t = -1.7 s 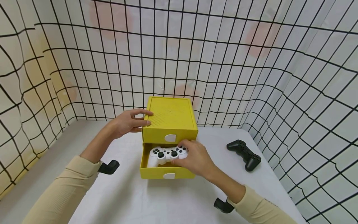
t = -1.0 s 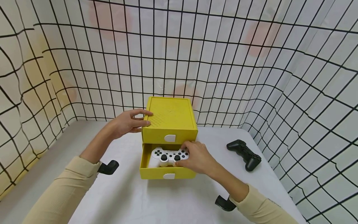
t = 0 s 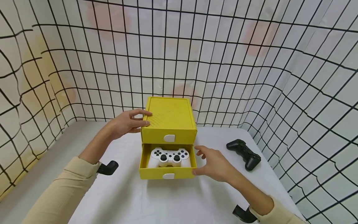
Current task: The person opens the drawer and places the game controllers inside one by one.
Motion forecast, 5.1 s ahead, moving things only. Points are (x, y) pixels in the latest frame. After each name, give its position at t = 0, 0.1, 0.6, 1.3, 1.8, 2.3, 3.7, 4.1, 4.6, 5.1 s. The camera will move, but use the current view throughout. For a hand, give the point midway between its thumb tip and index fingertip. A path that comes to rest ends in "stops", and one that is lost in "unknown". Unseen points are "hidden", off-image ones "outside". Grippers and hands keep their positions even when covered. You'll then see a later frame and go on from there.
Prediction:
white game controller: (169, 157) (169, 157) (169, 157) (170, 152) (169, 148) (170, 147) hidden hidden hidden hidden
yellow drawer with white handle: (168, 171) (168, 171) (168, 171) (168, 166) (168, 159) (168, 157) (167, 150) stops
right hand: (195, 159) (195, 159) (194, 156) (194, 153) (193, 151) (194, 151) (195, 146) (195, 147) (187, 161) (175, 165)

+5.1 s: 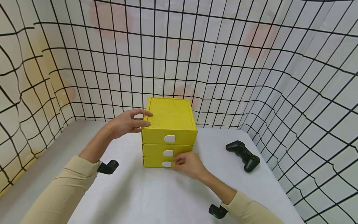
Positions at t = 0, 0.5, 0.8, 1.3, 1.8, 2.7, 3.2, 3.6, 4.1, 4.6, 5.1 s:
yellow drawer with white handle: (164, 162) (165, 162) (165, 162) (165, 168) (166, 177) (167, 182) stops
right hand: (176, 165) (173, 165) (173, 164) (174, 171) (175, 185) (182, 179) (205, 147) (226, 138) (246, 142) (253, 150) (250, 154)

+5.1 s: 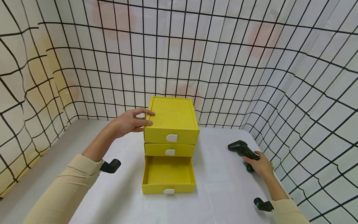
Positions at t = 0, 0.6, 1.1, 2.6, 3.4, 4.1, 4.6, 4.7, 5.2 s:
black game controller: (246, 153) (246, 153) (244, 152) (206, 163) (181, 165) (171, 168) stops
right hand: (252, 154) (252, 155) (250, 154) (212, 162) (188, 166) (178, 169) stops

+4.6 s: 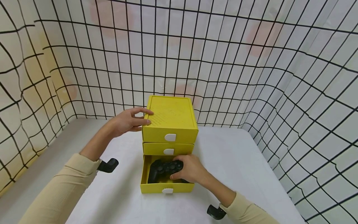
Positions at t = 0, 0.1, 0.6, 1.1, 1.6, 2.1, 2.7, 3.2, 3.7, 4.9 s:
yellow drawer with white handle: (167, 185) (167, 185) (167, 185) (167, 185) (167, 185) (168, 186) (167, 184) (167, 177) (167, 168) (167, 161)
black game controller: (167, 169) (167, 169) (167, 169) (167, 170) (167, 170) (167, 171) (167, 170) (167, 165) (167, 160) hidden
right hand: (175, 170) (175, 170) (175, 171) (176, 171) (179, 169) (191, 176) (191, 172) (191, 165) (190, 160) (190, 156)

